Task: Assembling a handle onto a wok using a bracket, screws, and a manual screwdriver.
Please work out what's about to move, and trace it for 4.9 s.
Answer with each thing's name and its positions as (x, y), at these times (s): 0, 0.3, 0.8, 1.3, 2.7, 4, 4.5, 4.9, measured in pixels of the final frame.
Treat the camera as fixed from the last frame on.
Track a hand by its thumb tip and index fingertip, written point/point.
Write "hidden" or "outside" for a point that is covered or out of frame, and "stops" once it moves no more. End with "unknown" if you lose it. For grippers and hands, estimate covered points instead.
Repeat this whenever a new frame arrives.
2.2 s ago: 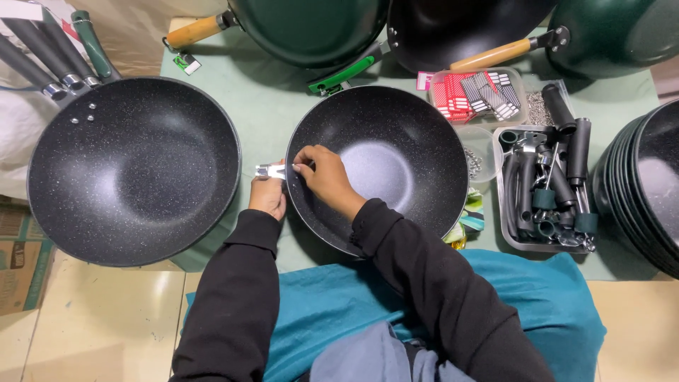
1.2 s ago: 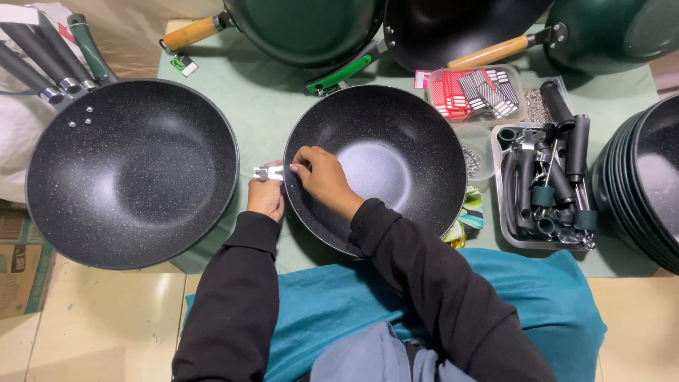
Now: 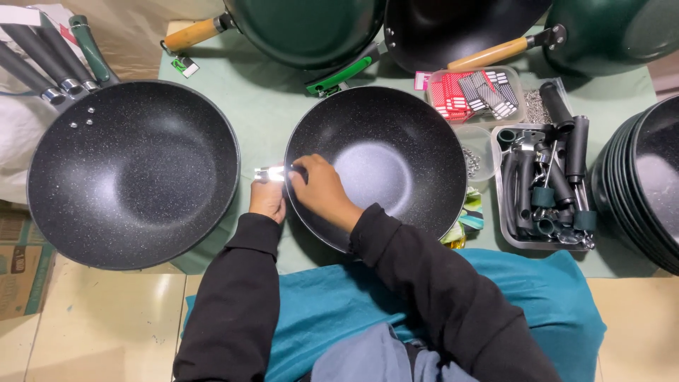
green wok with black speckled interior: (376, 170) (375, 174) (372, 175) (352, 172) (414, 160) (417, 158) (412, 160) (408, 161)
chrome handle bracket: (269, 173) (270, 174) (267, 170) (260, 165) (517, 124) (514, 125) (509, 129) (508, 128)
left hand: (292, 176)/(285, 165) (291, 172)/(289, 166) (289, 175)/(285, 164) (275, 156)/(265, 147) (490, 117)/(491, 113) (485, 114)/(483, 113) (478, 111)/(482, 110) (486, 118)/(480, 113)
right hand: (294, 173)/(295, 165) (279, 217)/(295, 168) (285, 213)/(294, 166) (295, 205)/(280, 149) (496, 136)/(492, 149) (490, 131)/(483, 144) (482, 140)/(475, 151) (480, 143)/(471, 151)

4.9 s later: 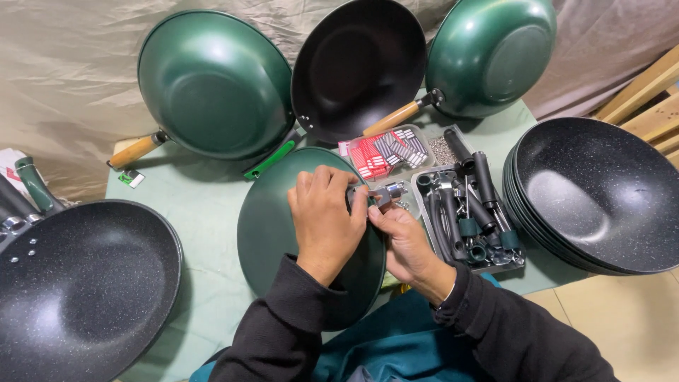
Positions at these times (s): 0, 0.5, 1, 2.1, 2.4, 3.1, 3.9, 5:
green wok with black speckled interior: (310, 238) (310, 237) (310, 238) (309, 239) (309, 239) (306, 240) (306, 240) (273, 245)
chrome handle bracket: (383, 194) (383, 195) (381, 196) (381, 197) (382, 197) (379, 198) (376, 199) (298, 209)
left hand: (360, 191)/(354, 188) (357, 191)/(353, 191) (353, 191)/(355, 192) (355, 193)/(351, 193) (358, 193)/(352, 192) (354, 192)/(351, 193) (345, 187)/(350, 187) (266, 230)/(284, 214)
right hand: (368, 209)/(364, 216) (367, 208)/(363, 218) (367, 209)/(363, 221) (367, 214)/(361, 218) (366, 214)/(362, 218) (363, 213)/(360, 216) (366, 215)/(362, 219) (286, 268)/(283, 228)

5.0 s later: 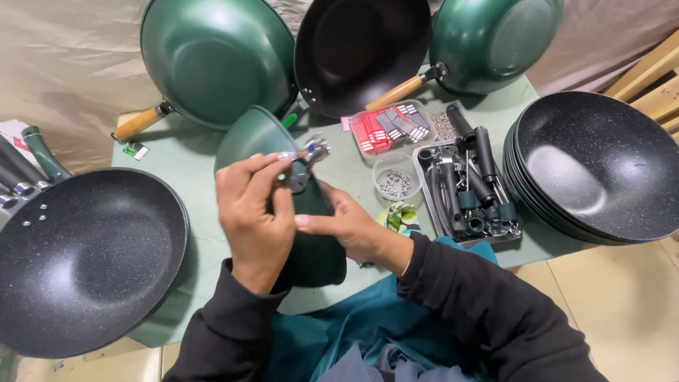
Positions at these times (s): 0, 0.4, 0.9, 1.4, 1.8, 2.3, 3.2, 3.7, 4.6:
green wok with black speckled interior: (280, 197) (289, 194) (278, 206) (288, 206) (288, 206) (287, 208) (289, 206) stops
chrome handle bracket: (304, 161) (213, 209) (186, 247) (196, 250) (198, 251) (198, 251) (198, 250) stops
left hand: (274, 181)/(291, 165) (231, 235)/(223, 216) (216, 233)/(203, 237) (225, 238)/(210, 239) (229, 242)/(215, 241) (227, 242)/(214, 240) (217, 239)/(212, 239) (215, 240)/(215, 241) (213, 254)/(215, 252)
right hand: (292, 220)/(289, 184) (256, 248)/(229, 201) (224, 273)/(214, 247) (252, 277)/(242, 257) (370, 155)/(363, 153) (391, 178)/(388, 177) (383, 183)/(381, 182) (393, 173)/(395, 170) (213, 267)/(211, 265)

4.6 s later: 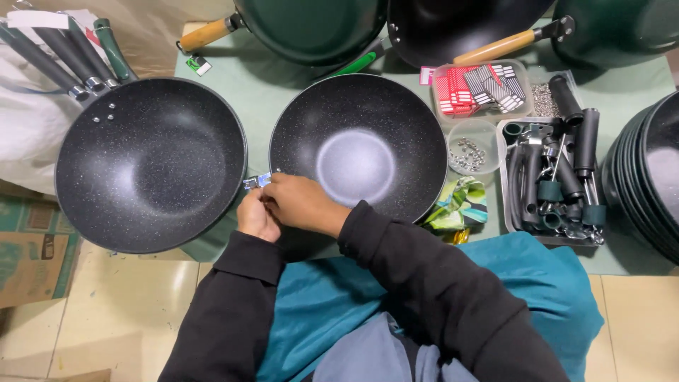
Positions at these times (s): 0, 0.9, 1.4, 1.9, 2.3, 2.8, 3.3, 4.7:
left hand: (266, 190)/(269, 189) (280, 187)/(277, 182) (281, 186)/(278, 181) (282, 188)/(279, 182) (277, 190)/(276, 184) (278, 194)/(277, 189) (271, 197)/(271, 188) (273, 192)/(271, 181)
right hand: (272, 205)/(270, 203) (289, 180)/(286, 177) (288, 180)/(288, 178) (273, 202)/(283, 187) (285, 209)/(291, 189) (281, 196)/(290, 189) stops

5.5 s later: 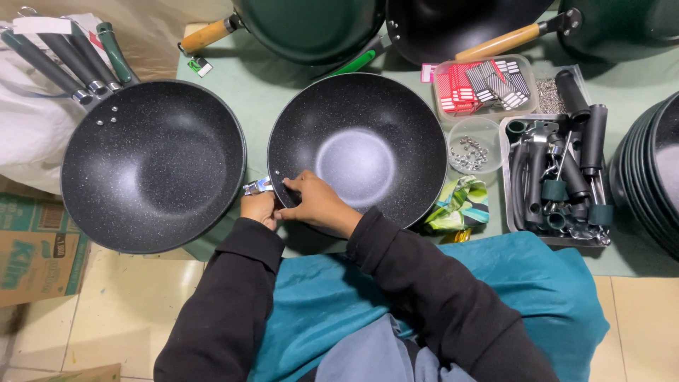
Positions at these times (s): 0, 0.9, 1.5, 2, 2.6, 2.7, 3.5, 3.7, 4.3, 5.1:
green wok with black speckled interior: (356, 156) (357, 156) (356, 155) (357, 156) (357, 156) (358, 157) (341, 161) (333, 155) (351, 115) (379, 138)
chrome handle bracket: (258, 187) (258, 186) (256, 186) (257, 186) (259, 186) (258, 186) (254, 178) (270, 158) (422, 68) (473, 136)
left hand: (276, 195)/(276, 188) (278, 194)/(273, 187) (273, 194)/(269, 187) (278, 188)/(278, 183) (279, 191)/(279, 185) (278, 191)/(277, 186) (268, 184)/(265, 181) (268, 165)/(264, 172) (386, 84)/(388, 82) (441, 113)/(451, 109)
right hand: (279, 215)/(286, 180) (281, 213)/(286, 181) (280, 212)/(285, 181) (282, 212)/(286, 181) (282, 213)/(286, 180) (283, 216)/(287, 181) (292, 207)/(280, 183) (290, 192)/(282, 175) (401, 114)/(399, 95) (448, 177)/(443, 164)

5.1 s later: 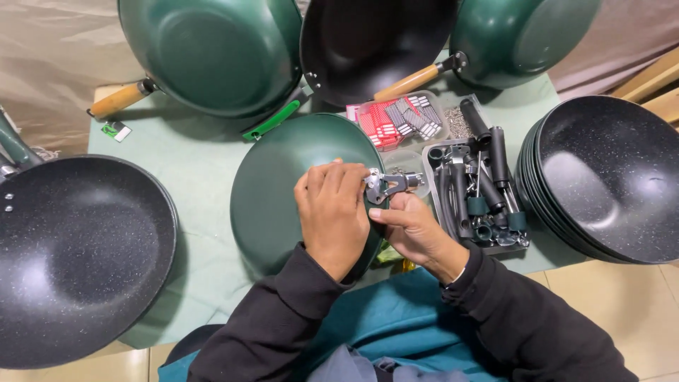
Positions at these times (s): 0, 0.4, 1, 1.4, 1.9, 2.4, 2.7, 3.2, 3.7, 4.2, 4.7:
left hand: (353, 178)/(362, 172) (370, 184)/(369, 184) (372, 188)/(366, 185) (373, 188)/(366, 188) (370, 185)/(369, 186) (369, 187)/(370, 182) (371, 187)/(369, 185) (373, 187)/(371, 188) (369, 189)/(367, 190) (369, 184)/(366, 188) (368, 182)/(366, 186)
right hand: (380, 218)/(375, 206) (383, 216)/(377, 201) (385, 219)/(403, 213) (389, 223)/(395, 210) (391, 228)/(383, 207) (390, 224)/(377, 201) (388, 214)/(392, 209) (389, 188)/(378, 196) (386, 194)/(373, 198) stops

